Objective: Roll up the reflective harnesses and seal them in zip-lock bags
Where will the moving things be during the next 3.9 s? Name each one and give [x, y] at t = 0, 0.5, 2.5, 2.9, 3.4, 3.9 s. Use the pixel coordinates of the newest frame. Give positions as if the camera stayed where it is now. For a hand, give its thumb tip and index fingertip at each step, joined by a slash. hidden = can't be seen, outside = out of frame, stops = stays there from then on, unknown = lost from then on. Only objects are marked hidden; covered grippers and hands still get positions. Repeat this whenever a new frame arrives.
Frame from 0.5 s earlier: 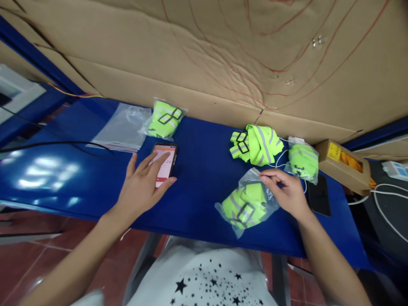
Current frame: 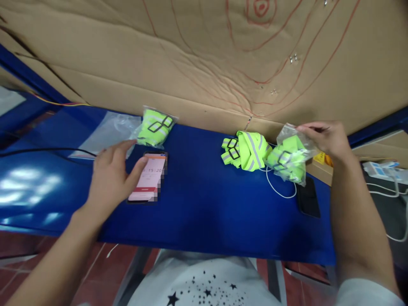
reflective harness in zip-lock bag: [290, 156] [286, 164] [288, 160] stops
neon green reflective harness: [241, 151] [241, 151] [206, 174] [238, 207] [245, 214] [250, 218]
left hand: [145, 159]/[135, 140] [146, 142]/[136, 124] [193, 160]/[206, 156] [227, 227]/[245, 231] [210, 227]/[221, 203] [223, 212]/[228, 188]
right hand: [297, 130]/[297, 130] [270, 141]/[268, 137] [246, 159]/[240, 152] [250, 209]/[232, 169] [266, 227]/[255, 220] [251, 206]/[237, 190]

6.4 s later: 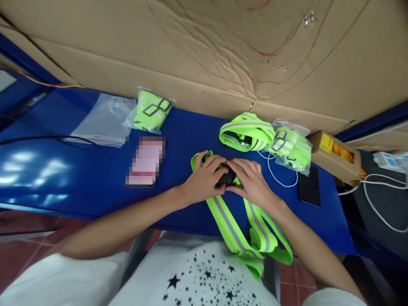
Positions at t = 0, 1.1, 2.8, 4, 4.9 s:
neon green reflective harness: [245, 217] [250, 230] [231, 161] [238, 169] [237, 168]
left hand: [224, 182]/[227, 173] [25, 4]/[76, 26] unknown

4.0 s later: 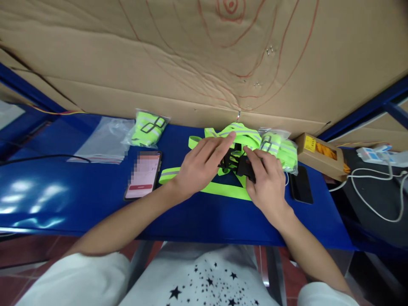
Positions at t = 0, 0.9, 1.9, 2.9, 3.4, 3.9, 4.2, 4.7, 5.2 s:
neon green reflective harness: [226, 173] [226, 172] [226, 157] [221, 156] [227, 162] [222, 164] [215, 163] [200, 123] [210, 128]
left hand: [212, 152]/[239, 131] [224, 149]/[238, 130] [241, 156]/[235, 153] [238, 151]/[236, 135] [245, 166]/[244, 149] [244, 170]/[250, 167] [231, 144]/[245, 150] [205, 104]/[223, 101] [220, 122]/[224, 117]
right hand: [254, 175]/[246, 148] [245, 157]/[232, 132] [238, 142]/[246, 103] [220, 149]/[228, 115] [231, 158]/[232, 133] [242, 158]/[225, 136] [245, 163]/[214, 151] [216, 155]/[218, 153] [233, 149]/[238, 151]

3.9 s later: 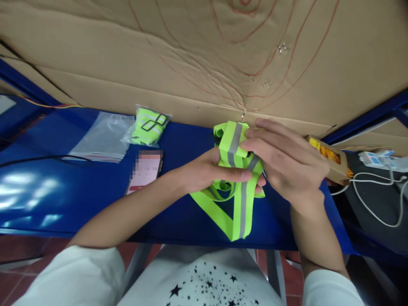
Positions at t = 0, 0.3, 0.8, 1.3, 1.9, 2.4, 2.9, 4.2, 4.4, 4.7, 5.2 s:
neon green reflective harness: [233, 170] [225, 169] [208, 124] [218, 130] [241, 155] [234, 163] [215, 128] [185, 109] [176, 100] [183, 85] [234, 155]
left hand: [258, 178]/[262, 174] [245, 150]/[256, 155] [216, 105]/[235, 102] [231, 124]/[234, 119] [253, 171]/[261, 171] [250, 184]/[269, 182] [227, 114]/[238, 121] [184, 86]/[204, 93] [169, 75]/[196, 84] [186, 79]/[209, 85] [249, 176]/[241, 179]
right hand: [253, 164]/[241, 142] [256, 168]/[225, 156] [222, 158]/[224, 156] [243, 153]/[247, 155] [244, 157]/[245, 137] [255, 164]/[238, 150] [245, 170]/[244, 168] [255, 184]/[249, 180] [228, 194]/[219, 195] [226, 187]/[221, 177] [237, 173]/[239, 122]

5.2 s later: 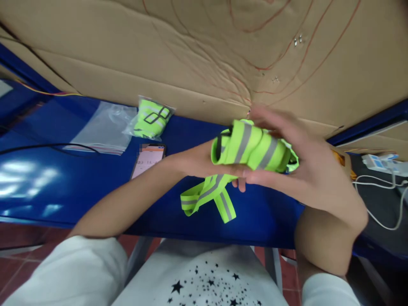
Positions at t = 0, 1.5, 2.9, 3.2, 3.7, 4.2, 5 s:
neon green reflective harness: [245, 153] [228, 155] [228, 152] [237, 158] [264, 136] [276, 130] [271, 134]
left hand: [260, 176]/[250, 178] [253, 139]/[254, 144] [250, 161]/[253, 148] [248, 182]/[255, 156] [247, 155]/[246, 132] [240, 131]/[236, 136] [244, 163]/[248, 129]
right hand: [248, 171]/[254, 118] [243, 155]/[232, 133] [243, 167]/[230, 129] [242, 167]/[237, 133] [262, 144]/[273, 123] [275, 135]/[289, 110] [272, 127]/[275, 117]

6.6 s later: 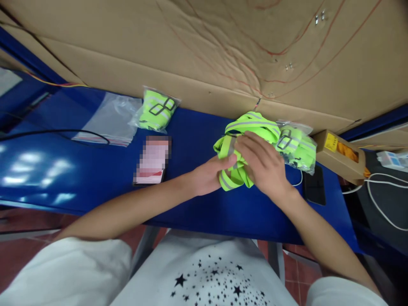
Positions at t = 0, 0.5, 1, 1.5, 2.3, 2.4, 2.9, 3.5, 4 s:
neon green reflective harness: [235, 162] [235, 185] [238, 173] [240, 170] [245, 172] [251, 169] [249, 167] [259, 161] [286, 152]
empty clear zip-lock bag: [112, 120] [112, 120] [112, 120] [112, 120] [112, 120] [112, 120] [112, 120] [160, 89] [237, 185]
left hand: [241, 157]/[248, 155] [235, 202]/[241, 186] [244, 189]/[244, 173] [243, 185]/[244, 161] [234, 191]/[236, 156] [196, 148]/[206, 136] [99, 140]/[100, 136] [173, 147]/[176, 139] [236, 208]/[257, 192]
right hand: [242, 160]/[229, 143] [240, 185]/[238, 158] [235, 178]/[239, 160] [236, 173]/[244, 158] [233, 179]/[235, 168] [238, 175]/[241, 165] [238, 173]/[241, 162] [248, 165]/[252, 154] [270, 154]/[277, 144]

